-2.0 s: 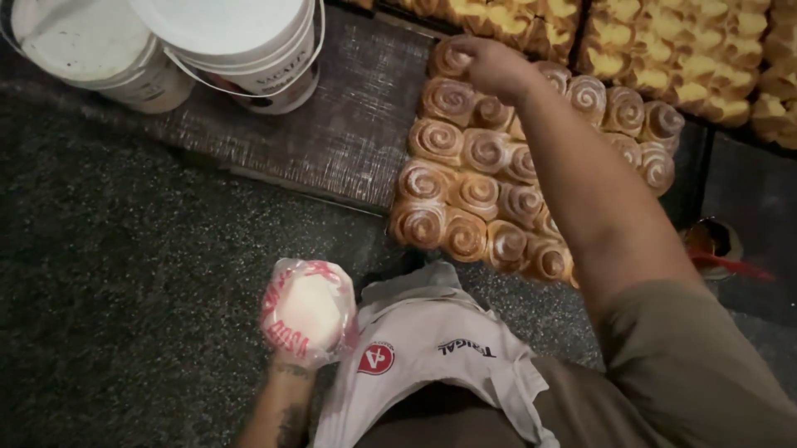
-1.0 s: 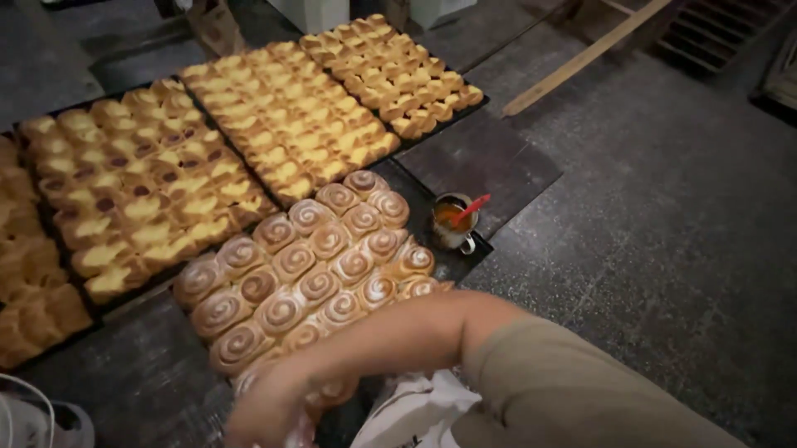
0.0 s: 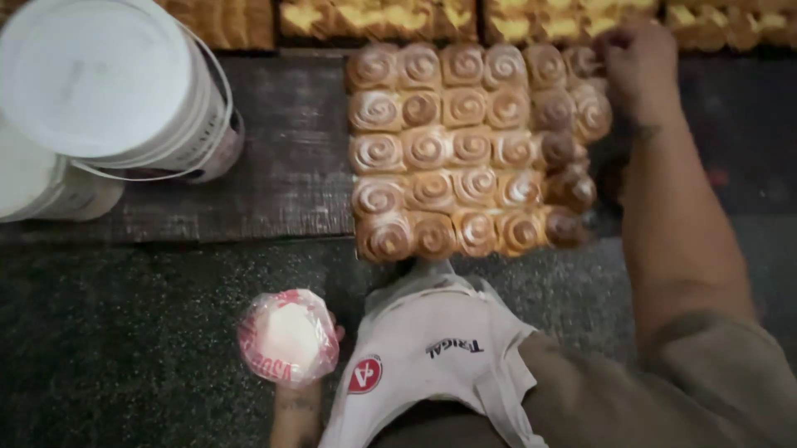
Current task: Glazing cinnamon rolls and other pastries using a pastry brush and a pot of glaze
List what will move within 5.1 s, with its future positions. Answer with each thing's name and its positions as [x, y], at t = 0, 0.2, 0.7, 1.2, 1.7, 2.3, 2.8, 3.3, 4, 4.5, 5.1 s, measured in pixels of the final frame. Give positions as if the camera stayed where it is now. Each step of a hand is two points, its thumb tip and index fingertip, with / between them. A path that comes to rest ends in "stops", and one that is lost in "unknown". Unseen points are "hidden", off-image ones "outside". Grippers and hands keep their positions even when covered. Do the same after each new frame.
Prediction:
pink and white plastic bag of sugar: [289, 337] [299, 328] [409, 298] [490, 281] [437, 302] [550, 248] [793, 246] [713, 71] [668, 79] stops
metal glaze pot with handle: [664, 173] [664, 173] [664, 173] [664, 173] [664, 173] [664, 173] [664, 173] [664, 173] [667, 171] [646, 174] outside
red-handled pastry brush: [688, 176] [688, 176] [688, 176] [688, 176] [688, 176] [688, 176] [688, 176] [688, 176] [688, 176] [700, 177] outside
left hand: [250, 326]/[297, 301] [265, 315]/[312, 294] [396, 268]/[436, 281] [469, 260]/[506, 256] [426, 289]/[444, 273] [567, 221]/[600, 226] [773, 241]/[791, 252] [639, 243]/[621, 241] [654, 208]/[650, 212] [639, 215]/[631, 224] outside
right hand: [601, 67]/[589, 64] [596, 120]/[570, 104] [487, 322]/[460, 295] [516, 269]/[498, 260] [628, 68]/[622, 55] [659, 282]/[637, 249] outside [763, 79]/[756, 89] [738, 131]/[733, 129] [740, 189]/[730, 177] outside

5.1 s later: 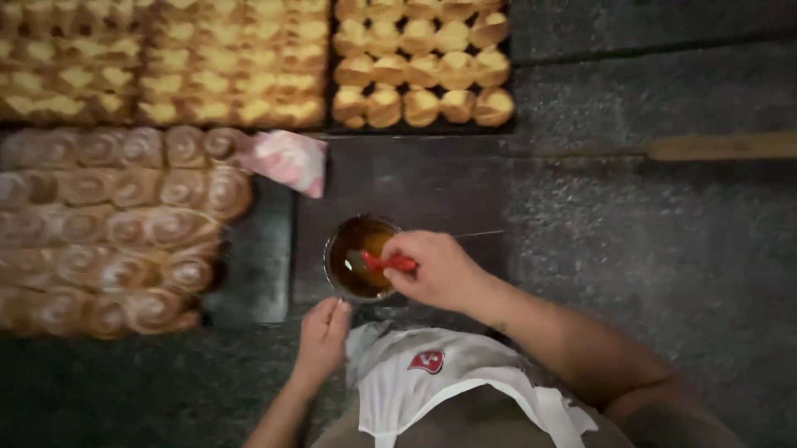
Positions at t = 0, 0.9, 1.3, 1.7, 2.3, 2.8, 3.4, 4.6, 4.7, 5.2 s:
metal glaze pot with handle: [365, 258] [508, 149] [484, 111] [457, 164] [418, 191] [421, 184] stops
red-handled pastry brush: [382, 261] [518, 115] [469, 44] [441, 51] [433, 47] [386, 72] [358, 34] [410, 63] [438, 56] [415, 26]
left hand: [343, 304]/[337, 325] [503, 192]/[505, 209] [496, 157]/[503, 166] [477, 202]/[487, 208] [439, 227]/[452, 233] [445, 234]/[440, 236] [453, 286]/[457, 285] [450, 284]/[452, 285] stops
right hand: [386, 273]/[381, 260] [545, 81]/[544, 87] [490, 7]/[494, 18] [450, 19]/[454, 25] [433, 14]/[437, 20] [383, 28]/[390, 40] outside/[367, 1] [430, 53]/[425, 47] [446, 47]/[443, 41] [439, 12]/[436, 12]

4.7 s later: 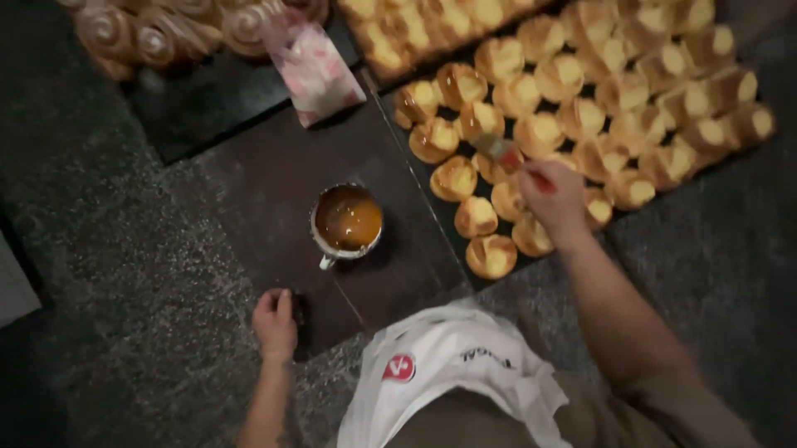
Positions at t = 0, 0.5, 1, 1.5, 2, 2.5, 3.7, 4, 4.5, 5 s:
red-handled pastry brush: [512, 159] [535, 117] [496, 201] [502, 174] [382, 226] [527, 214] [534, 272] [601, 238] [584, 256] [381, 212]
right hand: [516, 166]/[520, 159] [550, 137]/[550, 132] [506, 203]/[507, 196] [522, 175]/[522, 173] [378, 227]/[377, 219] [557, 209]/[556, 219] [564, 269]/[561, 269] [631, 234]/[625, 237] [625, 248]/[623, 252] [392, 210]/[389, 207]

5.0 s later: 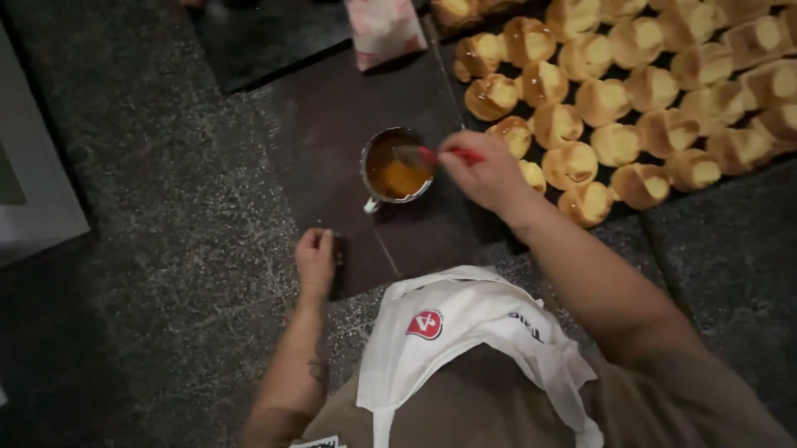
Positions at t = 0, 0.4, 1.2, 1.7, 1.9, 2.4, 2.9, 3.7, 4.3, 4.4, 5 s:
metal glaze pot with handle: [397, 165] [397, 165] [397, 165] [397, 165] [397, 165] [397, 165] [397, 165] [406, 165] [528, 113] [546, 115] [578, 150]
red-handled pastry brush: [436, 156] [439, 155] [620, 135] [601, 74] [584, 132] [579, 75] [574, 38] [442, 163] [661, 55] [652, 50] outside
left hand: [329, 234]/[332, 236] [329, 234]/[330, 235] [326, 232]/[328, 239] [327, 233]/[330, 239] [328, 234]/[330, 239] [329, 235]/[330, 238] [332, 231]/[332, 233] [381, 198]/[384, 213] [486, 157]/[481, 181] [501, 159]/[498, 183] [529, 202]/[525, 231]
right hand: [447, 155]/[444, 152] [476, 131]/[467, 140] [655, 120]/[656, 134] [617, 86]/[614, 79] [590, 136]/[595, 127] [572, 96]/[578, 89] [577, 50]/[581, 46] [448, 164]/[444, 155] [709, 55]/[700, 71] [699, 40]/[690, 55] outside

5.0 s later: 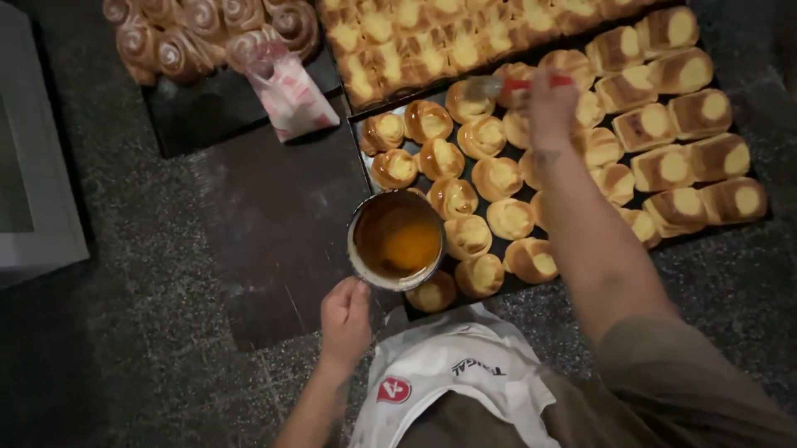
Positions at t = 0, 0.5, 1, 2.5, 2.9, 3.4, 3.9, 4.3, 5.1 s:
metal glaze pot with handle: [396, 240] [375, 248] [374, 262] [397, 258] [379, 268] [362, 278] [340, 287] [346, 286] [380, 296]
red-handled pastry brush: [513, 85] [536, 128] [544, 169] [558, 184] [561, 247] [532, 264] [469, 291] [463, 296] [503, 349]
left hand: [361, 283]/[357, 310] [344, 295]/[352, 320] [336, 301]/[336, 330] [354, 287]/[347, 308] [335, 293]/[329, 318] [317, 305]/[311, 330] [298, 316]/[292, 339] [301, 313]/[299, 337] [335, 319]/[327, 339]
right hand: [538, 74]/[530, 80] [572, 122]/[563, 132] [569, 173]/[570, 180] [592, 184]/[587, 192] [591, 236]/[588, 240] [528, 259]/[537, 252] [463, 303]/[466, 296] [460, 315]/[463, 307] [514, 373]/[515, 364]

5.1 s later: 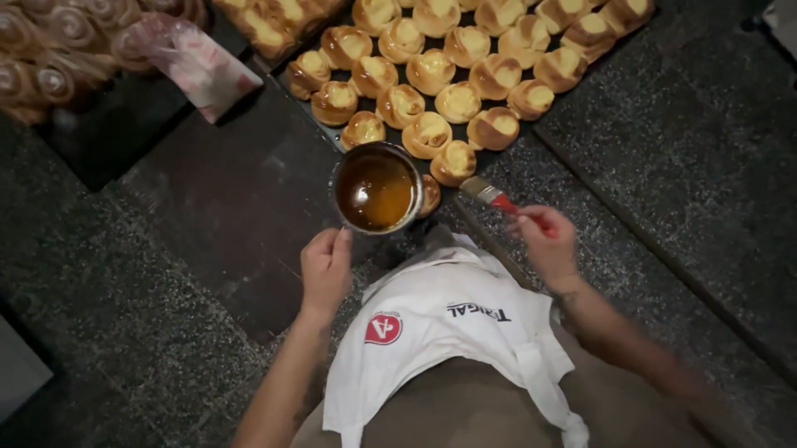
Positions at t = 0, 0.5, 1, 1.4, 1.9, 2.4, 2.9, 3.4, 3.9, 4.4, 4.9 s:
metal glaze pot with handle: [376, 188] [406, 174] [425, 157] [414, 149] [398, 152] [411, 133] [437, 103] [442, 101] [432, 101] [459, 76] [464, 81]
red-handled pastry brush: [504, 204] [442, 175] [532, 122] [547, 109] [590, 78] [568, 97] [589, 27] [476, 84] [568, 32] [529, 44] outside
left hand: [344, 229]/[345, 254] [373, 213]/[369, 235] [391, 195]/[389, 215] [380, 186]/[380, 211] [367, 192]/[368, 217] [381, 172]/[382, 199] [408, 146]/[409, 169] [414, 141]/[414, 162] [407, 146]/[412, 166] [451, 122]/[469, 144] [456, 127]/[472, 151]
right hand: [522, 218]/[520, 212] [453, 177]/[447, 170] [567, 107]/[563, 110] [567, 92]/[563, 99] [619, 67]/[612, 73] [603, 74]/[599, 80] [628, 5]/[627, 12] [478, 61]/[483, 66] [591, 16]/[590, 28] [538, 24]/[543, 31] outside

